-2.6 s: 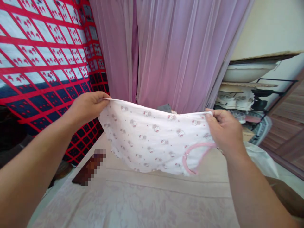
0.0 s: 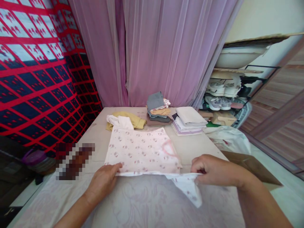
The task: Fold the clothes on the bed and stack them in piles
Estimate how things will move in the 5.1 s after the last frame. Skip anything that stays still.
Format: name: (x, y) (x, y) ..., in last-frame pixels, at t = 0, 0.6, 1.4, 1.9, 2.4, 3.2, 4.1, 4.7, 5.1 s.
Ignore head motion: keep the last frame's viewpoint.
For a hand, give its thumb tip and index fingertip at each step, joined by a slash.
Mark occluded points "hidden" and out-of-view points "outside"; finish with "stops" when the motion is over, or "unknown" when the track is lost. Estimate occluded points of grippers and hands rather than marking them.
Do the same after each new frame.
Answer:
white patterned shirt with pink collar: (142, 153) (138, 163) (139, 154) (138, 155) (140, 146) (140, 148) (142, 154) (144, 157) (145, 154)
left hand: (114, 177)/(123, 168) (117, 136)/(117, 132) (116, 174)/(117, 172) (102, 189)/(106, 188) (110, 155)/(109, 150) (107, 159)/(104, 150) (123, 168)/(125, 163) (158, 144)/(160, 142) (152, 133)/(152, 127)
right hand: (197, 177)/(198, 179) (161, 133)/(160, 130) (174, 155)/(173, 151) (202, 166)/(203, 170) (171, 127)/(168, 119) (173, 152)/(172, 146) (177, 162)/(174, 154) stops

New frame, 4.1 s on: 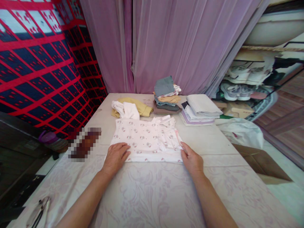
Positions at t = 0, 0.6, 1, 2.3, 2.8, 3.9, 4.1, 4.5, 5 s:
left hand: (128, 152)/(130, 148) (164, 132)/(165, 130) (158, 120)/(159, 115) (123, 141)/(124, 138) (121, 145)/(127, 136) (138, 166)/(140, 153) (140, 170)/(143, 155) (126, 163)/(129, 154) (122, 159)/(123, 157)
right hand: (183, 150)/(180, 143) (182, 149)/(181, 142) (183, 150)/(180, 142) (183, 156)/(179, 156) (182, 156)/(178, 154) (166, 151)/(163, 143) (157, 155)/(154, 145) (162, 155)/(158, 148) (168, 160)/(165, 159)

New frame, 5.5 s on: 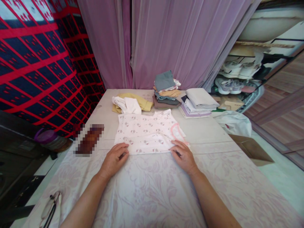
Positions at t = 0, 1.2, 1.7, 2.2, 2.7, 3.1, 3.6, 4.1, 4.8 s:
white patterned shirt with pink collar: (148, 132) (150, 136) (150, 135) (151, 135) (149, 136) (149, 139) stops
left hand: (127, 153)/(128, 155) (143, 151)/(143, 140) (142, 152)/(144, 140) (132, 135)/(134, 129) (123, 119)/(123, 118) (118, 135)/(121, 135) (118, 134)/(120, 133) (123, 125)/(122, 124) (121, 122)/(120, 124)
right hand: (173, 150)/(170, 151) (178, 115)/(174, 113) (174, 113)/(172, 114) (177, 103)/(174, 100) (180, 115)/(177, 110) (186, 144)/(180, 137) (183, 144)/(176, 145) (176, 120)/(176, 125) (176, 119)/(176, 121)

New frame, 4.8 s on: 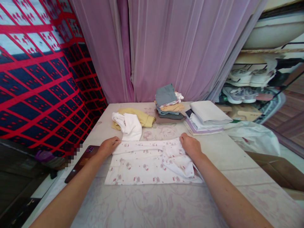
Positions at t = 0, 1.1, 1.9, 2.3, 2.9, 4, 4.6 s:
left hand: (119, 141)/(119, 143) (136, 152)/(139, 148) (179, 149)/(166, 129) (151, 154)/(143, 140) (145, 143)/(140, 146) (126, 148)/(123, 138) (162, 158)/(161, 159)
right hand: (181, 137)/(182, 138) (187, 158)/(183, 156) (175, 137)/(171, 128) (183, 163)/(178, 157) (181, 145)/(177, 145) (177, 137)/(176, 138) (177, 137)/(175, 137)

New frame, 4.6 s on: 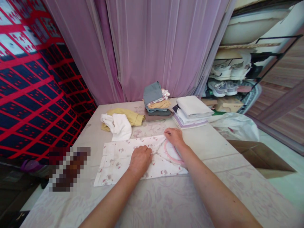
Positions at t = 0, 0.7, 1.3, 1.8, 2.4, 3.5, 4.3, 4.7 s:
left hand: (151, 154)/(150, 156) (137, 155)/(136, 144) (136, 152)/(134, 143) (138, 153)/(135, 143) (154, 158)/(152, 156) (156, 168)/(154, 153) (118, 166)/(118, 155) (104, 158)/(102, 159)
right hand: (166, 134)/(164, 134) (150, 151)/(148, 143) (147, 150)/(147, 141) (152, 148)/(153, 140) (162, 141)/(161, 136) (159, 141)/(159, 133) (148, 156)/(149, 146) (149, 157)/(149, 148)

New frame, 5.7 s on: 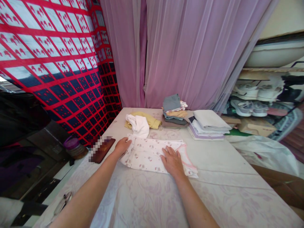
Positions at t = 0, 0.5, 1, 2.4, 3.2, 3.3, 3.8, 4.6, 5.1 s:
white patterned shirt with pink collar: (156, 156) (164, 157) (167, 157) (166, 156) (167, 157) (167, 156) (166, 157) (166, 158) (170, 158)
left hand: (130, 141)/(130, 142) (147, 143)/(146, 142) (147, 142)/(150, 141) (146, 167)/(152, 156) (149, 150)/(149, 142) (149, 148)/(149, 141) (141, 147)/(148, 144) (141, 143)/(145, 143) (169, 140)/(167, 139)
right hand: (163, 155)/(162, 149) (157, 152)/(155, 147) unknown

